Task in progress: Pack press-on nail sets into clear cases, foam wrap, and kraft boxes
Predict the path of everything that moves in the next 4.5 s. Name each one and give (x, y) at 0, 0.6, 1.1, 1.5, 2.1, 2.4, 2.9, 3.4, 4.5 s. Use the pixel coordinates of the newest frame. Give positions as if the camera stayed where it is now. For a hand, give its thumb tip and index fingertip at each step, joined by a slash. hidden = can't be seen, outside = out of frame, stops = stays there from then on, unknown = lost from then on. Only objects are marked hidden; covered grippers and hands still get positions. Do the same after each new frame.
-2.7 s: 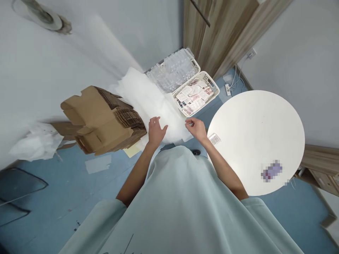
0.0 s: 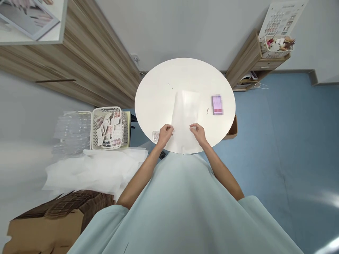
clear case of press-on nails: (156, 136) (156, 136) (159, 137) (175, 138) (176, 138) (171, 138) (174, 139) (176, 139) hidden
white foam wrap sheet: (184, 120) (177, 124) (179, 127) (181, 127) (179, 126) (176, 124) stops
left hand: (173, 128)/(173, 129) (160, 132)/(161, 129) (157, 142)/(158, 132) (172, 143)/(173, 131) (173, 143)/(176, 133) (171, 141)/(172, 133) (170, 139)/(171, 139) (170, 139)/(169, 139) (173, 147)/(178, 140)
right hand: (190, 128)/(190, 127) (191, 128)/(191, 128) (193, 128)/(196, 126) (194, 135)/(198, 132) (189, 140)/(189, 141) (175, 142)/(175, 144) (170, 144)/(170, 147) (181, 139)/(183, 139) (183, 141)/(183, 140)

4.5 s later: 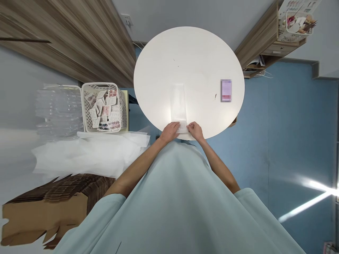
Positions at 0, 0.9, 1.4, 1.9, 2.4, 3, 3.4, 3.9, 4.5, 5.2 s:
white foam wrap sheet: (179, 110) (177, 106) (179, 105) (179, 112) (179, 111) (180, 111) (180, 111) (178, 119) (177, 113) (171, 113)
left hand: (177, 133)/(182, 125) (175, 119)/(171, 113) (175, 117)/(179, 110) (179, 129)/(179, 119) (177, 121)/(176, 121) (178, 116)/(173, 111) (178, 118)/(180, 110) (178, 128)/(177, 120) (173, 116)/(172, 118) (168, 120)/(166, 117)
right hand: (188, 127)/(188, 126) (184, 117)/(184, 116) (182, 118)/(180, 111) (181, 129)/(179, 121) (183, 120)/(182, 119) (184, 116)/(187, 109) (182, 120)/(182, 110) (182, 127)/(182, 120) (184, 115)/(184, 114) (174, 123)/(174, 116)

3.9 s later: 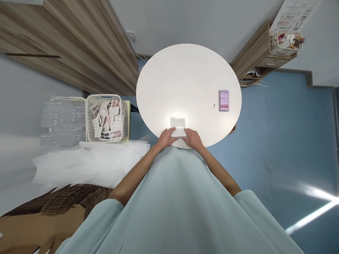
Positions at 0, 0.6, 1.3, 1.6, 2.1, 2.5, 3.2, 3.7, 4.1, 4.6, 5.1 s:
white foam wrap sheet: (178, 128) (177, 122) (172, 123) (163, 128) stops
kraft cardboard mailer box: (41, 230) (41, 230) (41, 230) (41, 230) (41, 230) (41, 230) (41, 230) (45, 229) (46, 230) outside (43, 182)
left hand: (178, 138)/(177, 129) (174, 125)/(172, 127) (169, 130)/(167, 126) (159, 134)/(158, 130) (157, 138)/(155, 134) (135, 158)/(133, 153) (79, 214)/(78, 211) (71, 219)/(83, 211) (75, 219)/(85, 211) outside (72, 218)/(61, 221)
right hand: (182, 137)/(182, 130) (184, 124)/(184, 123) (174, 132)/(174, 126) (165, 138)/(165, 131) (167, 140)/(164, 131) (153, 148)/(150, 140) (95, 196)/(92, 187) (82, 218)/(77, 212) (93, 213)/(93, 209) (91, 217)/(94, 212) (79, 187)/(104, 175)

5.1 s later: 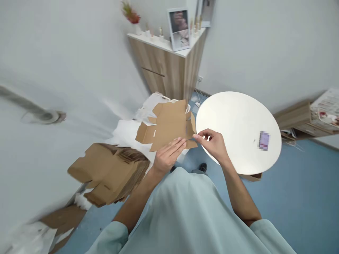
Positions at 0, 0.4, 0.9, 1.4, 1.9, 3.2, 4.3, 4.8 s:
kraft cardboard mailer box: (168, 126) (231, 128) (230, 140) (230, 139) (229, 139) (231, 138) (230, 138) (232, 139)
left hand: (179, 150)/(189, 144) (232, 147)/(243, 145) (229, 155)/(235, 156) (218, 153)/(221, 143) (220, 148)/(221, 148) (225, 142)/(222, 140) (223, 148)/(225, 136) (224, 150)/(226, 137)
right hand: (195, 134)/(198, 138) (249, 140)/(247, 146) (245, 152)/(243, 155) (244, 143)/(246, 137) (231, 149)/(238, 136) (230, 154)/(236, 137) (232, 151)/(235, 138) (246, 150)/(245, 151)

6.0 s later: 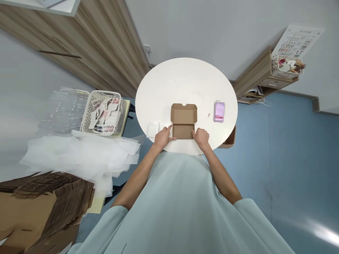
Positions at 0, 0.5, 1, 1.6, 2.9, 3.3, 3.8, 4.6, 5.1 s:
white foam wrap sheet: (153, 130) (154, 130) (172, 128) (185, 130) (184, 128) (184, 128) hidden hidden hidden
left hand: (173, 137)/(171, 125) (155, 132)/(148, 132) (171, 130)/(164, 129) (180, 134)/(178, 130) (174, 114)/(169, 107) (177, 114)/(171, 106) (176, 132)/(177, 120) (174, 138)/(176, 133) (173, 137)/(174, 133)
right hand: (194, 131)/(196, 134) (193, 134)/(194, 139) (185, 132)/(187, 128) (188, 134)/(187, 131) (193, 116)/(197, 111) (195, 117)/(200, 109) (194, 134)/(195, 121) (195, 141)/(193, 135) (195, 139)/(193, 135)

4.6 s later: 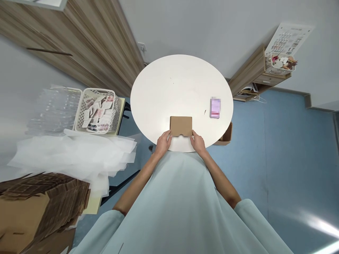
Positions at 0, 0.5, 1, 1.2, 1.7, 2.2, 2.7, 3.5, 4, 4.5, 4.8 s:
kraft cardboard mailer box: (181, 126) (181, 127) (181, 126) (181, 128) (185, 129) (186, 127) (186, 129) (189, 144) (189, 145) (239, 157) (245, 153)
left hand: (171, 135)/(173, 130) (169, 134)/(171, 131) (171, 134)/(171, 129) (171, 132)/(171, 130) (174, 129)/(174, 130) (177, 127)/(175, 122) (177, 130)/(175, 125) (178, 143)/(178, 138) (182, 143)/(180, 138) (236, 156)/(229, 151) (240, 150)/(235, 149)
right hand: (192, 137)/(190, 131) (192, 136)/(190, 132) (190, 136)/(189, 129) (191, 134)/(190, 130) (196, 131)/(195, 129) (196, 129)/(196, 123) (196, 130)/(196, 126) (199, 146)/(199, 142) (202, 148)/(198, 146) (255, 161)/(244, 162) (259, 158)/(253, 160)

